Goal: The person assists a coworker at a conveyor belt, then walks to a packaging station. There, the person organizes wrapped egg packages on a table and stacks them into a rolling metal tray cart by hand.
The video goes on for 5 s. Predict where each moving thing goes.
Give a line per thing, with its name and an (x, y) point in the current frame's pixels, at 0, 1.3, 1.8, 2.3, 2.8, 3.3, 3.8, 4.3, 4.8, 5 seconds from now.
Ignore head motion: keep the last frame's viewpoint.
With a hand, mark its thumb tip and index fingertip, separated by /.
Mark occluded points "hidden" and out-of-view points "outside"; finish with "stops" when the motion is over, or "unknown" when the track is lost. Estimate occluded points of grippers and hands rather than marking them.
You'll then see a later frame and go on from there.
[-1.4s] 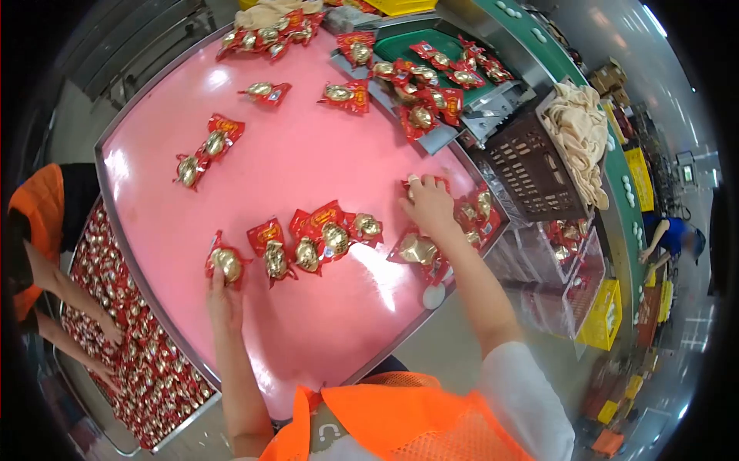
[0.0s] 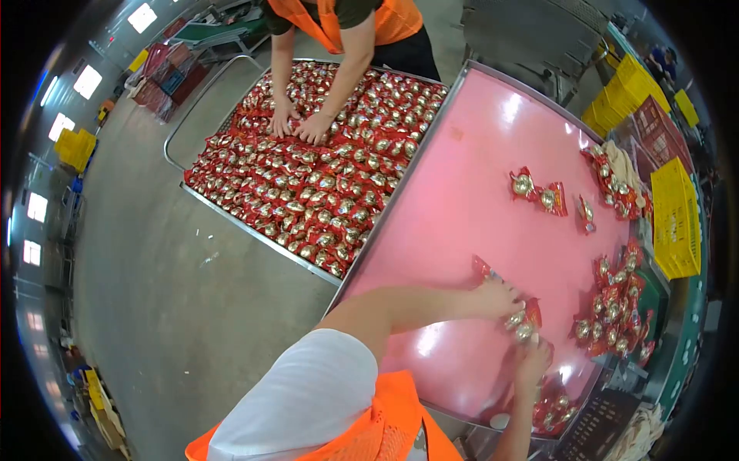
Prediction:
red and gold egg packet: (490, 277) (220, 126) hidden hidden hidden hidden hidden hidden hidden hidden
red and gold egg packet: (535, 343) (250, 130) hidden hidden hidden hidden hidden hidden hidden hidden
bunch of red and gold egg packets: (520, 318) (233, 126) (238, 123) hidden hidden hidden hidden hidden hidden hidden
red and gold egg packet: hidden hidden hidden hidden (597, 306) (597, 306) (486, 297) (475, 306) (467, 314) (468, 314)
red and gold egg packet: hidden hidden hidden hidden (583, 329) (583, 329) (479, 322) (487, 339) (494, 341) (494, 341)
red and gold egg packet: hidden hidden hidden hidden hidden (579, 287) (579, 287) (579, 287) (579, 287) (567, 296)
left hand: (499, 316)/(520, 301) (227, 133)/(233, 121) (233, 127)/(237, 115) (358, 205)/(376, 186) (452, 277)/(467, 253) (452, 274)/(468, 253) (483, 298)/(503, 291) (466, 319)/(484, 302) (486, 309)/(496, 287) (515, 277)/(531, 265)
right hand: (521, 349)/(538, 327) (235, 138)/(248, 127) (227, 139)/(239, 122) (542, 302)/(559, 300) (610, 321)/(626, 318) (538, 267)/(542, 265) (474, 331)/(490, 323) (475, 350)/(492, 338) (531, 307)/(549, 301) (542, 291)/(558, 284)

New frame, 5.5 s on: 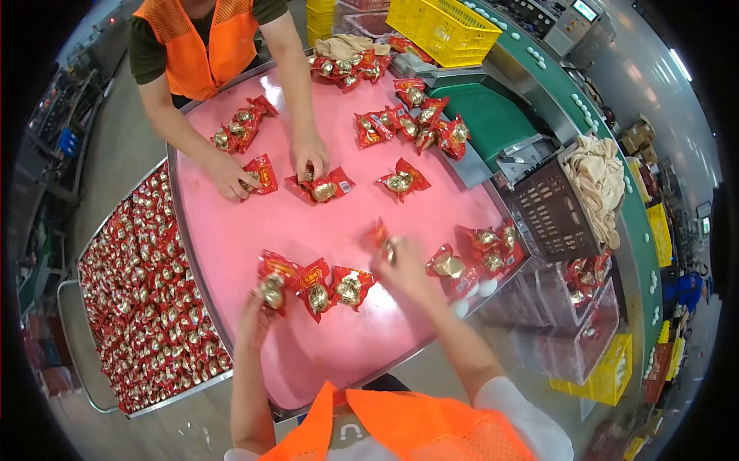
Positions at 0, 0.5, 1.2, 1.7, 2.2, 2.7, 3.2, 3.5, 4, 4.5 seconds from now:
red and gold egg packet: (316, 290) (316, 290) (316, 290) (319, 290) (325, 293) (202, 299) (97, 351) (102, 333) (100, 333) (92, 332)
red and gold egg packet: (350, 288) (350, 288) (350, 288) (341, 294) (341, 304) (211, 313) (95, 354) (100, 336) (98, 335) (89, 335)
red and gold egg packet: (274, 285) (295, 293) (295, 293) (295, 294) (310, 302) (187, 306) (95, 356) (100, 338) hidden hidden
red and gold egg packet: (385, 244) (363, 273) (363, 273) (361, 273) (350, 281) (217, 282) (96, 342) (103, 324) hidden hidden
red and gold egg packet: (327, 188) (324, 181) (249, 276) (267, 292) (273, 290) (165, 305) (89, 364) (92, 341) (90, 338) (85, 339)
red and gold egg packet: (402, 181) (406, 182) (382, 261) (373, 273) (346, 276) (197, 289) hidden hidden hidden hidden
left hand: (264, 290)/(267, 288) (318, 197)/(312, 180) (249, 286)/(241, 278) (302, 319)/(298, 288) (316, 315)/(313, 285) (194, 323)/(188, 295) (99, 365)/(92, 349) (102, 345)/(97, 330) (100, 338)/(96, 332) (94, 337)/(88, 331)
right hand: (376, 263)/(385, 242) (394, 200)/(405, 184) (385, 286)/(376, 262) (379, 300)/(363, 278) (362, 305)/(335, 281) (238, 304)/(203, 284) (106, 346)/(93, 341) (111, 333)/(100, 324) (106, 343)/(103, 332) (94, 335)/(90, 325)

